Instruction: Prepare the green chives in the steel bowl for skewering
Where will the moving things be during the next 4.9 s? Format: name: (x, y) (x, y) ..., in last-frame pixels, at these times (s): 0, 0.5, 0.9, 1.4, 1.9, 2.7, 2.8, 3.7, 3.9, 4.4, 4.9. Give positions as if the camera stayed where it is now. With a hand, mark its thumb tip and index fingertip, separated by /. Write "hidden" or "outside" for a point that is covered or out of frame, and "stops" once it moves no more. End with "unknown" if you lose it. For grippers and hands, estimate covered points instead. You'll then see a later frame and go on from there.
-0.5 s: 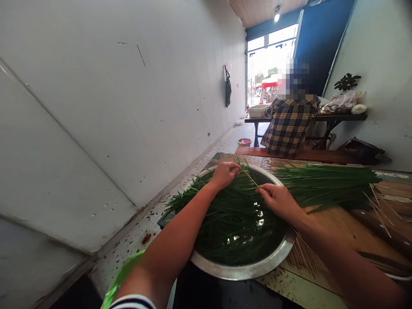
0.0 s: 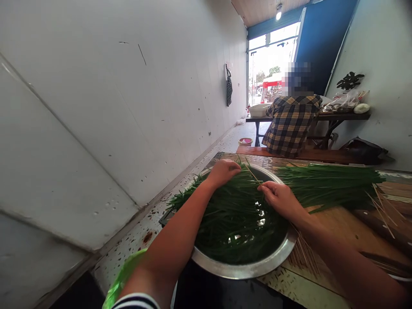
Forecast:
left hand: (243, 172)/(244, 172) (242, 175)/(242, 175) (239, 168)/(240, 171) (237, 168)/(240, 165) (239, 169)/(242, 168) (240, 169)/(243, 168) (241, 170)/(245, 170) (240, 178)/(242, 178) (240, 171)/(241, 172) (240, 170)/(240, 170) (244, 174)/(246, 174)

